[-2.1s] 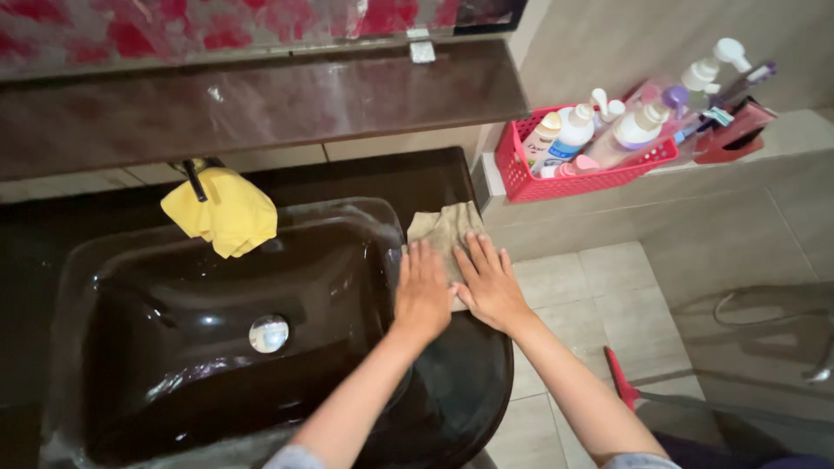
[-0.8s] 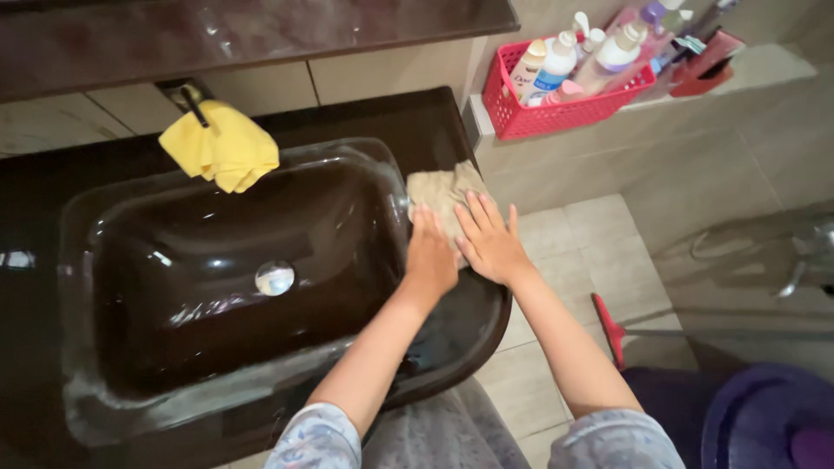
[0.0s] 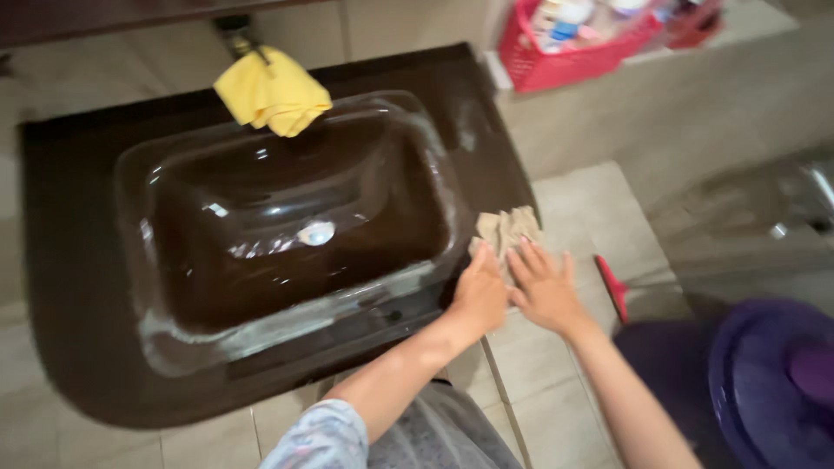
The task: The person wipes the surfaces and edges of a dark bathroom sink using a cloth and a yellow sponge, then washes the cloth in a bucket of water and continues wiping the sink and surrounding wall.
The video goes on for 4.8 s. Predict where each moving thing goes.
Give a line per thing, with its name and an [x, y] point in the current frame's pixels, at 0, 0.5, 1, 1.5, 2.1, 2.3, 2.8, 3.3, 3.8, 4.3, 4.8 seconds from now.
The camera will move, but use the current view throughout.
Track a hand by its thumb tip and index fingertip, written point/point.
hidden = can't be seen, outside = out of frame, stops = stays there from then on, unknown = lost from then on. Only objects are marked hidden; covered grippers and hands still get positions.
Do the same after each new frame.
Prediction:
beige cleaning cloth: [506, 245] [510, 251] [481, 280] [425, 311] [343, 340] [307, 349] [216, 366] [148, 374] [128, 372] [110, 370] [90, 351]
left hand: [494, 297]/[488, 268] [516, 302]/[499, 254] [460, 330]/[461, 291] [405, 356]/[401, 317] [327, 383]/[310, 349] [294, 387]/[275, 357] [217, 399]/[189, 373] [143, 413]/[109, 379] [127, 421]/[92, 371] [122, 425]/[79, 376] [107, 421]/[71, 352]
right hand: [510, 286]/[514, 248] [520, 311]/[508, 251] [494, 328]/[480, 280] [444, 346]/[428, 310] [371, 364]/[341, 341] [338, 370]/[307, 349] [254, 387]/[221, 366] [183, 400]/[148, 379] [161, 421]/[120, 375] [150, 426]/[109, 377] [116, 437]/[91, 359]

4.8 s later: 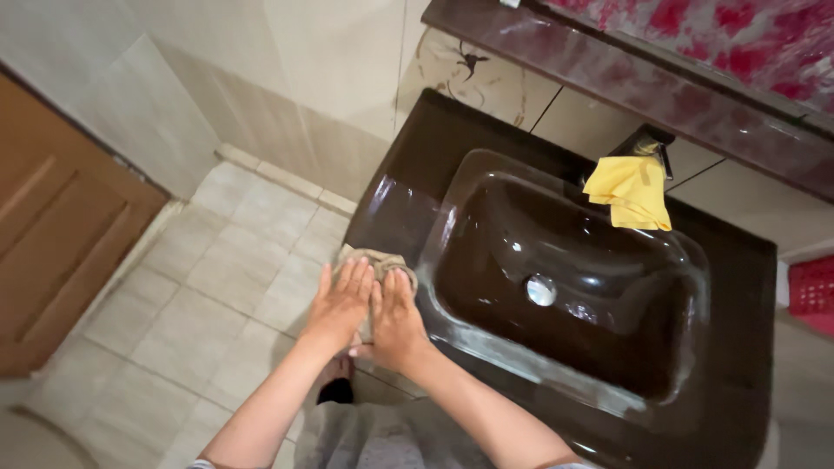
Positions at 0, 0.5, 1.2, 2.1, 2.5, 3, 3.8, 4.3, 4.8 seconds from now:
beige cleaning cloth: [378, 276] [389, 243] [413, 196] [434, 154] [438, 148] [433, 151] [428, 132] [400, 170] [379, 176]
left hand: [348, 331]/[367, 267] [370, 298]/[384, 230] [389, 238]/[416, 186] [408, 194]/[439, 142] [411, 189]/[441, 135] [400, 205]/[390, 160] [405, 188]/[387, 147] [354, 191]/[350, 171] [296, 207]/[307, 194]
right hand: [355, 351]/[378, 283] [372, 276]/[396, 240] [392, 219]/[421, 188] [415, 173]/[445, 147] [421, 166]/[450, 142] [400, 137]/[452, 142] [405, 136]/[429, 108] [357, 202]/[365, 194] [387, 161]/[384, 155]

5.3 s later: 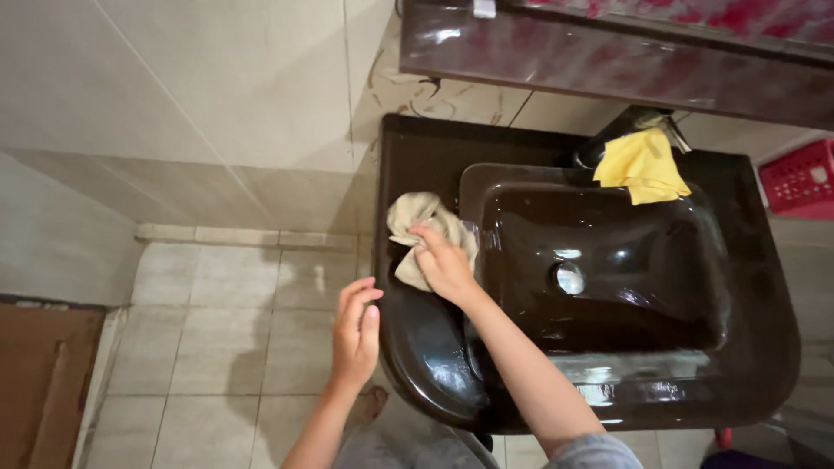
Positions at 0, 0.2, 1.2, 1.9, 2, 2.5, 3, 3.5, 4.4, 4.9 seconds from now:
beige cleaning cloth: [430, 237] [415, 280] [436, 232] [432, 204] [430, 210] [431, 251] [441, 166] [433, 152] [462, 152] [498, 167]
left hand: [373, 307]/[379, 293] [395, 318]/[374, 274] [456, 258]/[456, 221] [434, 198]/[440, 188] [417, 209]/[436, 192] [421, 229]/[405, 216] [397, 171]/[403, 165] [352, 184]/[355, 175] [304, 201]/[313, 203] [313, 227]/[320, 230]
right hand: [423, 249]/[416, 225] [443, 280]/[423, 257] [455, 305]/[470, 268] [453, 240]/[451, 222] [442, 249]/[438, 232] [438, 273]/[461, 252] [411, 156]/[442, 165] [429, 125]/[458, 116] [491, 126]/[476, 128] [496, 139]/[506, 138]

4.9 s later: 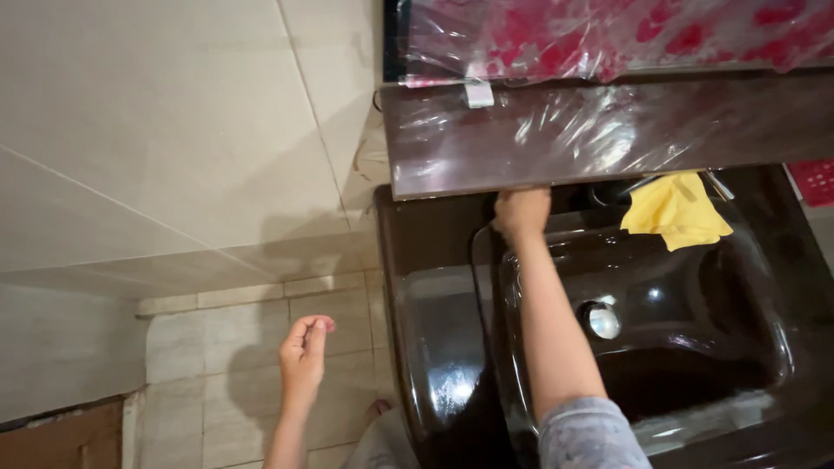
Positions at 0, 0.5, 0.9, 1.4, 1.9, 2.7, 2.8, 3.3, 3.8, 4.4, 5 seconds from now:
beige cleaning cloth: [508, 215] [394, 202] [423, 325] [584, 442] outside outside outside outside outside outside outside
left hand: [320, 321]/[329, 321] [315, 330]/[324, 329] [312, 340]/[321, 339] [375, 385]/[379, 382] outside outside outside outside outside outside outside
right hand: [502, 186]/[512, 182] [408, 218]/[395, 199] [380, 325]/[383, 320] outside outside outside outside outside outside outside outside

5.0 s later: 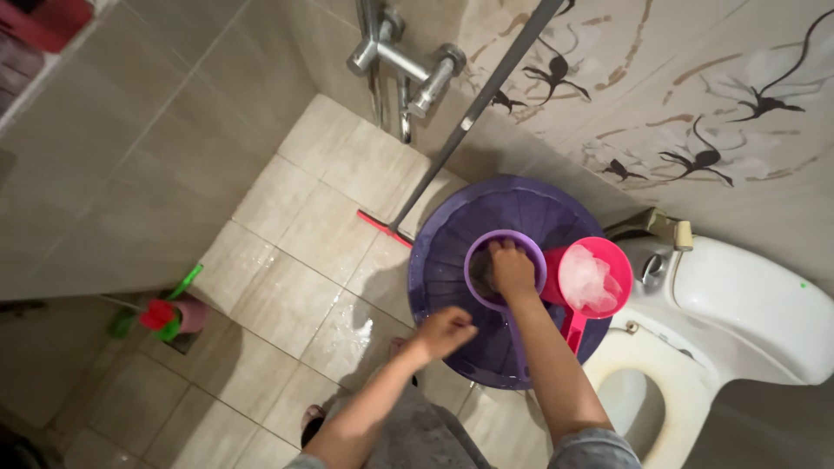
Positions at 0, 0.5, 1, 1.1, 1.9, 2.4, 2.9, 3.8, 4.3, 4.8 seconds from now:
beige cleaning cloth: [486, 271] [500, 274] [487, 282] [488, 281] [518, 263] hidden hidden hidden [446, 313] outside
left hand: [473, 329]/[467, 319] [489, 319]/[480, 317] [486, 315]/[480, 311] [486, 312]/[478, 309] [499, 246]/[526, 250] [496, 243]/[524, 253] [507, 247]/[527, 259] [509, 251]/[524, 259] [433, 293]/[425, 285] outside
right hand: [496, 266]/[493, 249] [515, 289]/[523, 283] [489, 288]/[480, 271] [494, 288]/[482, 275] [507, 257]/[518, 236] [523, 248]/[516, 241] [528, 247]/[520, 247] [524, 248]/[514, 249] [441, 307]/[439, 293] outside

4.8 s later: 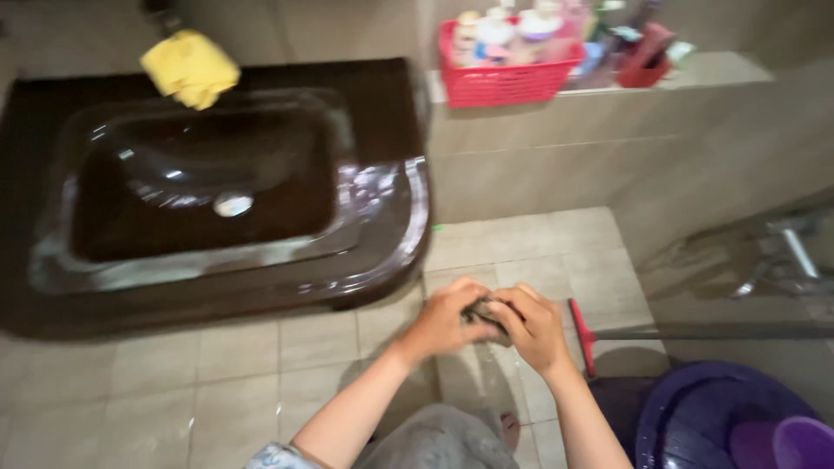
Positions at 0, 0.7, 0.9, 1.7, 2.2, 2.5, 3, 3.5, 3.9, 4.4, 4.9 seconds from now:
beige cleaning cloth: [485, 315] [363, 307] [350, 262] [344, 131] [364, 142] [380, 162] [364, 155] [395, 162] [370, 111] [314, 100] [376, 101]
left hand: [493, 332]/[490, 296] [330, 300]/[323, 271] [315, 255]/[319, 239] [336, 144]/[321, 130] [334, 136]/[336, 133] [358, 158]/[344, 134] [329, 131]/[326, 130] [346, 179]/[337, 165] [293, 178]/[287, 168] [301, 199]/[298, 188] [339, 204]/[339, 191]
right hand: [502, 304]/[502, 296] [372, 272]/[377, 267] [375, 264]/[382, 241] [369, 119]/[362, 112] [403, 102]/[401, 62] [376, 168]/[394, 152] [394, 149]/[396, 145] [359, 153]/[389, 123] [340, 110]/[346, 86] [279, 123]/[273, 97] [357, 102]/[356, 87]

